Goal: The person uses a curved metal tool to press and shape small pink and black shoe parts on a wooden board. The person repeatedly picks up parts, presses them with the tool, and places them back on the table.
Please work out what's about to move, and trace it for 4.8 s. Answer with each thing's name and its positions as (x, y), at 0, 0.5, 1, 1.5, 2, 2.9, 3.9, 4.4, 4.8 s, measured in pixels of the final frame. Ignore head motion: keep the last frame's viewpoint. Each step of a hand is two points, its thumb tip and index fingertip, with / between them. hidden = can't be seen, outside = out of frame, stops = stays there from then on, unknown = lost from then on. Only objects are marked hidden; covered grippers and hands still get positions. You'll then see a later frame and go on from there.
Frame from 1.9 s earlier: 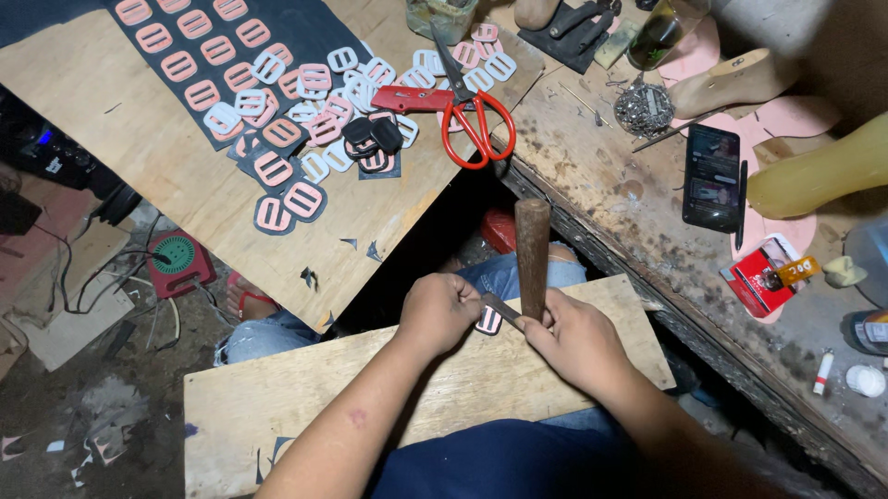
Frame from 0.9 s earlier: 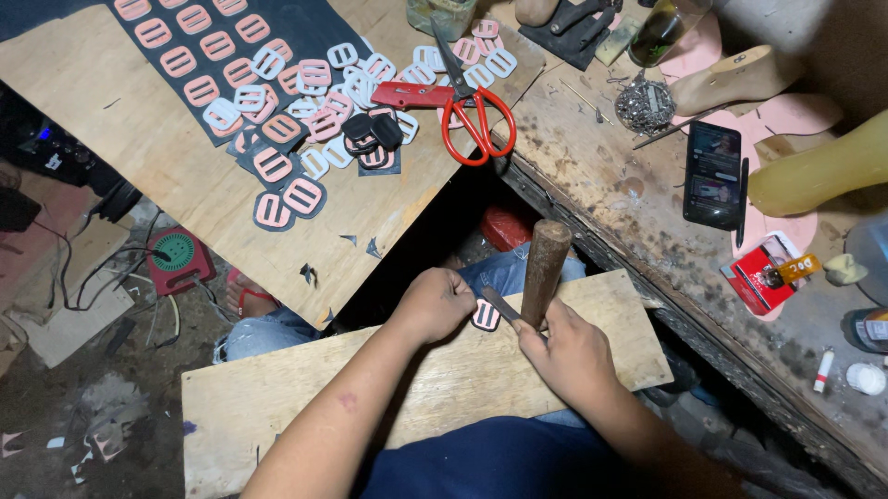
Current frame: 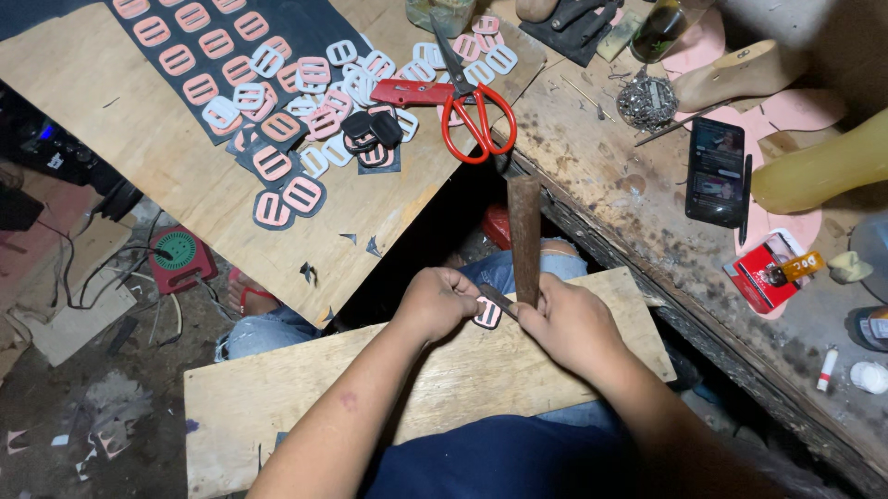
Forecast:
cobbler's hammer with curved metal head and wooden handle: (526, 261) (540, 276) (524, 255) (530, 269) (583, 326) (595, 338) stops
pink buckle wrapped in black fabric: (487, 313) (486, 315) (489, 314) (489, 317) (476, 311) (488, 330) (498, 348) (486, 349) (490, 351)
left hand: (483, 308)/(475, 303) (473, 305)/(469, 310) (468, 303)/(467, 308) (470, 305)/(470, 307) (488, 314)/(482, 307) (496, 343)/(502, 312) (499, 354)/(519, 319) (493, 359)/(502, 327) (497, 360)/(506, 328)
right hand: (519, 311)/(533, 300) (519, 324)/(537, 318) (520, 309)/(533, 299) (526, 319)/(537, 309) (559, 368)/(573, 379) (533, 347)/(533, 323) (525, 347)/(523, 328) (522, 361)/(513, 357) (522, 352)/(514, 355)

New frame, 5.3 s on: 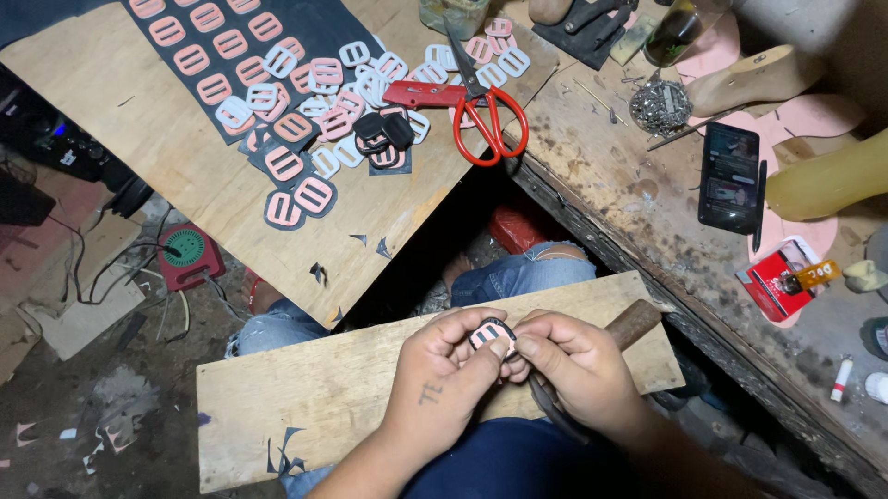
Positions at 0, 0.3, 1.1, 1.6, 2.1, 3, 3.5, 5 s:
cobbler's hammer with curved metal head and wooden handle: (608, 344) (608, 344) (608, 344) (608, 344) (608, 344) (591, 341) (569, 327) (562, 324)
left hand: (502, 347)/(511, 327) (502, 338)/(513, 318) (502, 334)/(512, 320) (496, 334)/(502, 316) (493, 330)/(495, 312) (493, 329)/(490, 314) (497, 338)/(487, 313) (496, 349)/(479, 327)
right hand: (527, 344)/(511, 349) (531, 336)/(514, 343) (528, 340)/(509, 340) (524, 338)/(506, 336) (521, 335)/(505, 331) (577, 360)/(578, 327) (548, 340)/(545, 303) (546, 338)/(544, 296)

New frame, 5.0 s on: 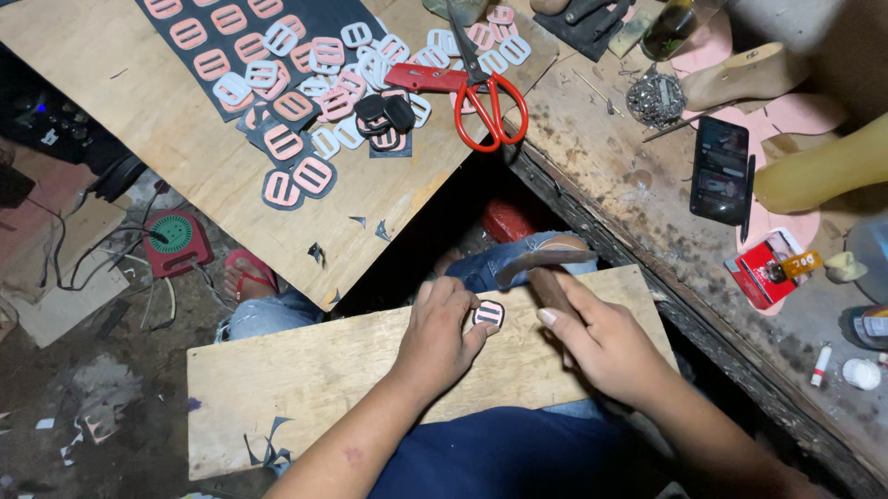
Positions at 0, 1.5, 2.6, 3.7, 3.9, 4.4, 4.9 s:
cobbler's hammer with curved metal head and wooden handle: (559, 305) (545, 344) (593, 337) (567, 352) (594, 338) (592, 324) (589, 310)
pink buckle wrapped in black fabric: (487, 315) (488, 311) (502, 305) (501, 311) (490, 288) (466, 304) (483, 332)
left hand: (491, 333)/(475, 311) (491, 326)/(487, 292) (513, 336)/(502, 296) (500, 331)/(501, 309) (485, 293)/(488, 286) (475, 308)/(474, 291) (491, 336)/(493, 331)
right hand: (542, 323)/(540, 283) (544, 357)/(531, 339) (581, 351)/(566, 341) (551, 361)/(538, 347) (572, 350)/(564, 327) (593, 314)/(574, 305) (591, 309)/(570, 291)

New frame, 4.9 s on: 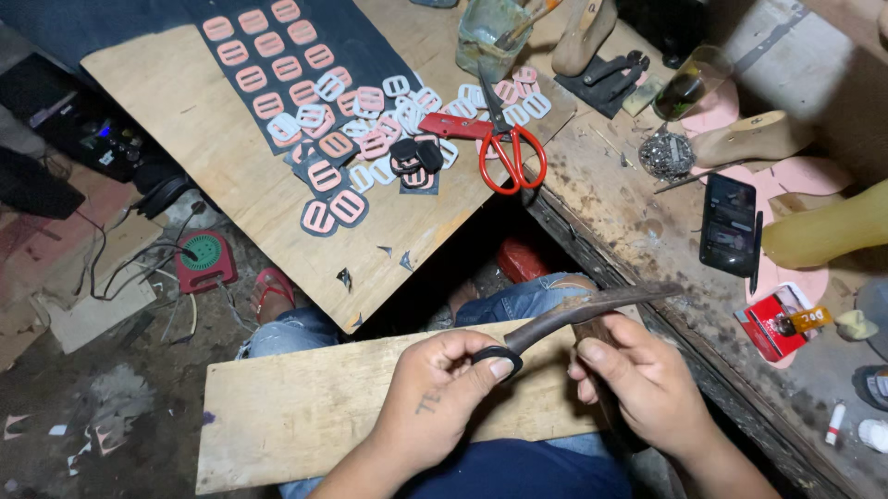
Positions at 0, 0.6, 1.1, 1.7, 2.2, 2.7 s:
cobbler's hammer with curved metal head and wooden handle: (599, 349) (603, 351) (596, 366) (551, 378) (547, 385) (535, 376)
pink buckle wrapped in black fabric: (495, 363) (464, 324) (474, 333) (456, 309) (475, 340) (461, 311)
left hand: (503, 368)/(505, 363) (472, 332)/(463, 308) (474, 333)/(473, 310) (444, 318)/(447, 304) (463, 361)/(470, 349) (452, 327)/(452, 307)
right hand: (601, 348)/(581, 330) (610, 337)/(589, 337) (592, 365)/(578, 350) (536, 393)/(538, 353) (527, 399)/(532, 364) (507, 377)/(525, 347)

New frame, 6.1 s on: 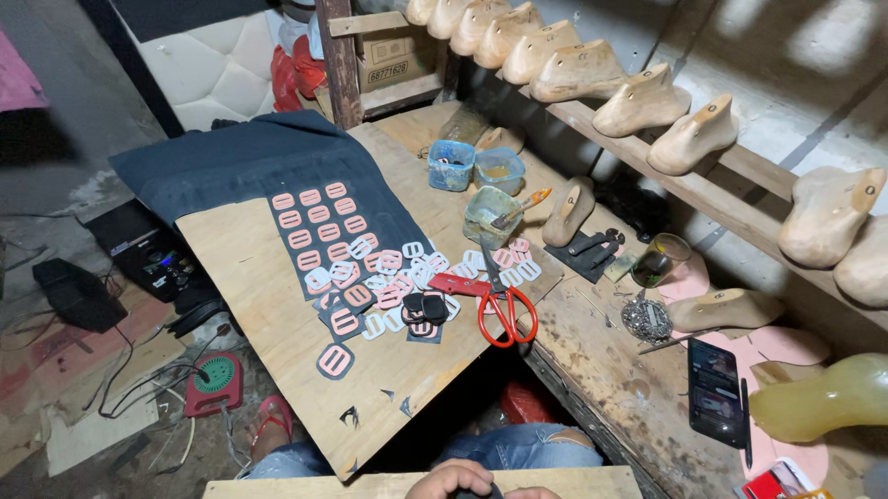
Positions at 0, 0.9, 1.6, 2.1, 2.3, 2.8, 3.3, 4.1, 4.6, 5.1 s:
pink buckle on dark fabric backing: (475, 493) outside outside outside outside outside (500, 498) (457, 437) (451, 476) outside
left hand: (495, 488)/(498, 477) outside/(498, 497) outside outside/(488, 475) outside/(502, 496) outside outside/(491, 490) (457, 451)/(465, 442) (450, 489)/(455, 475) outside/(451, 469)

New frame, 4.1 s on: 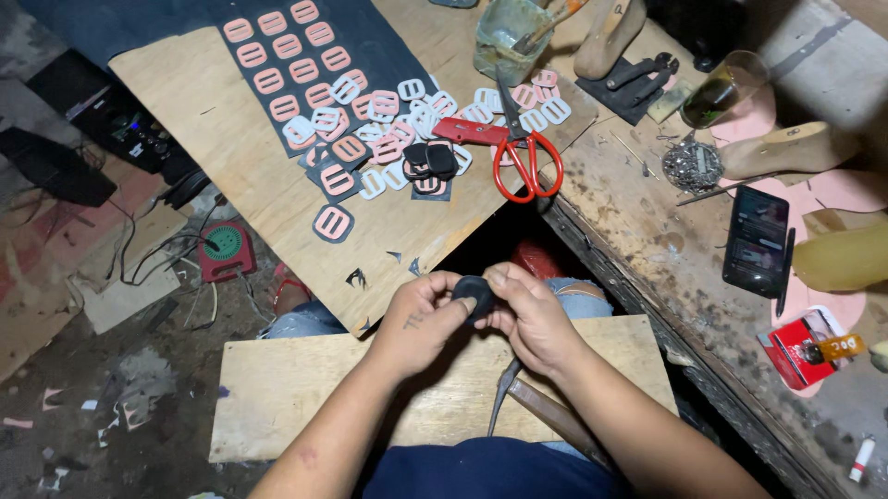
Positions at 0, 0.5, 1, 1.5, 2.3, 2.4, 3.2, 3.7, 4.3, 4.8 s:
cobbler's hammer with curved metal head and wooden handle: (547, 410) (547, 410) (544, 416) (531, 386) (541, 278) (536, 293) (545, 282) (539, 283) (529, 277) (524, 267)
pink buckle on dark fabric backing: (472, 297) (468, 329) (469, 350) (466, 331) (495, 333) (494, 335) (501, 341) stops
left hand: (470, 308)/(479, 300) (464, 341)/(469, 329) (471, 359)/(464, 324) (468, 332)/(464, 318) (503, 331)/(488, 321) (498, 329)/(489, 318) (495, 329)/(486, 325) (499, 335)/(485, 328) stops
right hand: (492, 279)/(487, 285) (507, 387)/(530, 361) (568, 432)/(553, 419) (525, 389)/(517, 370) (534, 328)/(553, 316) (531, 338)/(554, 323) (534, 333)/(548, 322) (530, 334)/(539, 316) (532, 332)/(547, 316) (522, 323)/(541, 319)

